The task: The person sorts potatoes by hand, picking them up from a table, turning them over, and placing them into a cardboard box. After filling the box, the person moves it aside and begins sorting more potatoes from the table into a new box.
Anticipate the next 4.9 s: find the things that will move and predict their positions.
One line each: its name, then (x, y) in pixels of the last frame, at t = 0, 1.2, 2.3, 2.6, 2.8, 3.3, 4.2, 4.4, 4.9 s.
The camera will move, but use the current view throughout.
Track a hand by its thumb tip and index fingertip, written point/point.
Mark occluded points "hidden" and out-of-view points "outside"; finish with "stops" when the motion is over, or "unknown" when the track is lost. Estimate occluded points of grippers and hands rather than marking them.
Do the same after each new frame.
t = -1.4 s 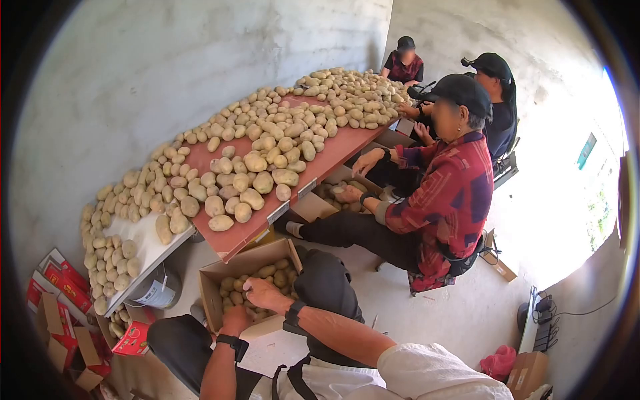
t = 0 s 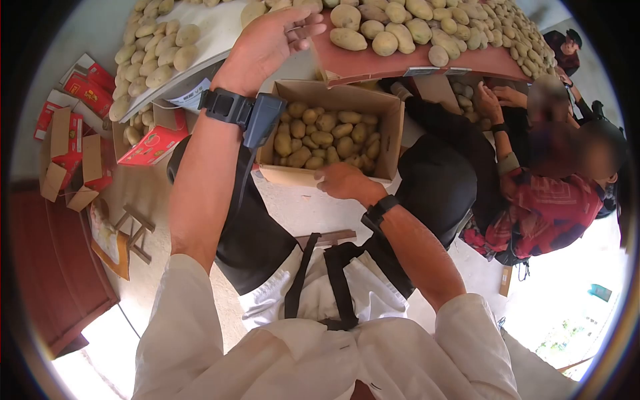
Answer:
left hand: (307, 3)/(320, 7) (280, 2)/(293, 1) outside outside outside unknown
right hand: (322, 187)/(319, 179) (327, 184)/(326, 179) (326, 178)/(327, 174) (326, 164)/(332, 168) (330, 156)/(336, 162) (307, 120)/(308, 114) (302, 146)/(299, 138) (301, 145)/(300, 139) (296, 128)/(298, 125)

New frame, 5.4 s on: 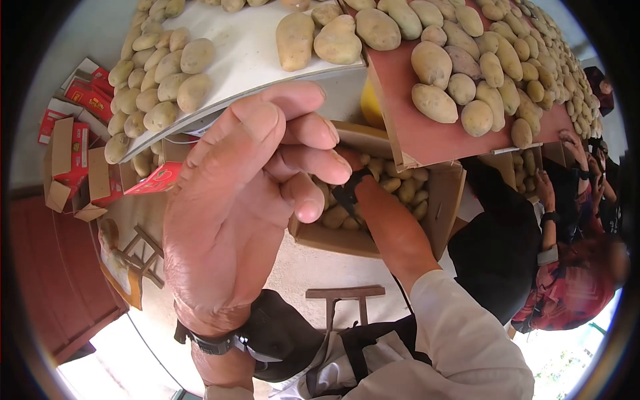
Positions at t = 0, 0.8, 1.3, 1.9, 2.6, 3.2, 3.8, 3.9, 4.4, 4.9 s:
large oval potato: hidden (322, 195) (437, 89) (469, 115) (439, 130) (432, 126) (407, 120) (409, 120) (378, 111) (382, 118)
small yellowish potato: (345, 196) (356, 236) (459, 217) (474, 229) (464, 234) (519, 146) (505, 164) (508, 161) (482, 157) (486, 28)
left hand: (249, 102)/(306, 90) (221, 120)/(270, 86) (487, 142)/(423, 47) (476, 66)/(468, 44) (463, 78)/(476, 98) (463, 62)/(497, 105) (429, 61)/(450, 67) (427, 62)/(450, 72) (351, 57)/(386, 58) (339, 62)/(369, 60)
right hand: (326, 152)/(324, 145) (350, 213)/(321, 176) (475, 189)/(459, 55) (501, 199)/(510, 79) (482, 205)/(488, 113) (555, 141)/(528, 134) (547, 164)/(520, 129) (550, 160)/(521, 130) (504, 147)/(485, 138) (501, 25)/(486, 12)

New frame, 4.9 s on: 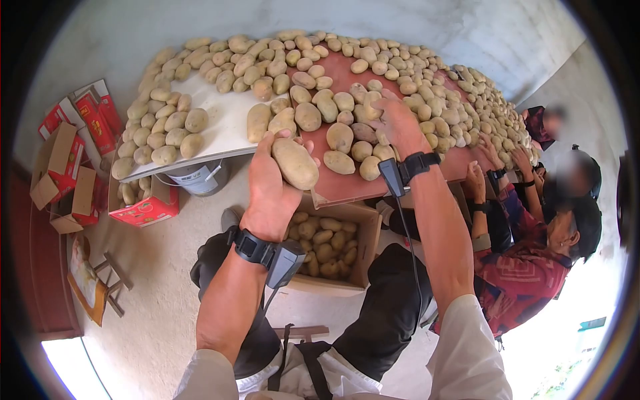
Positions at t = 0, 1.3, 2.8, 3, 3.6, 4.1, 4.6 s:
large oval potato: (295, 163) (342, 169) (347, 91) (332, 84) (332, 84) hidden hidden
small yellowish potato: (373, 105) (363, 114) (363, 114) (363, 114) (363, 114) hidden hidden
left hand: (273, 135)/(285, 134) (319, 143)/(334, 140) (276, 140)/(286, 138) (273, 140)/(285, 138) (267, 135)/(276, 133) (265, 129)/(271, 124) (279, 129)/(286, 129)
right hand: (375, 101)/(374, 94) (349, 178)/(348, 155) (345, 95)/(346, 88) (354, 94)/(351, 95) (383, 157)/(374, 147) (367, 225)/(358, 228) (333, 247)/(330, 243)

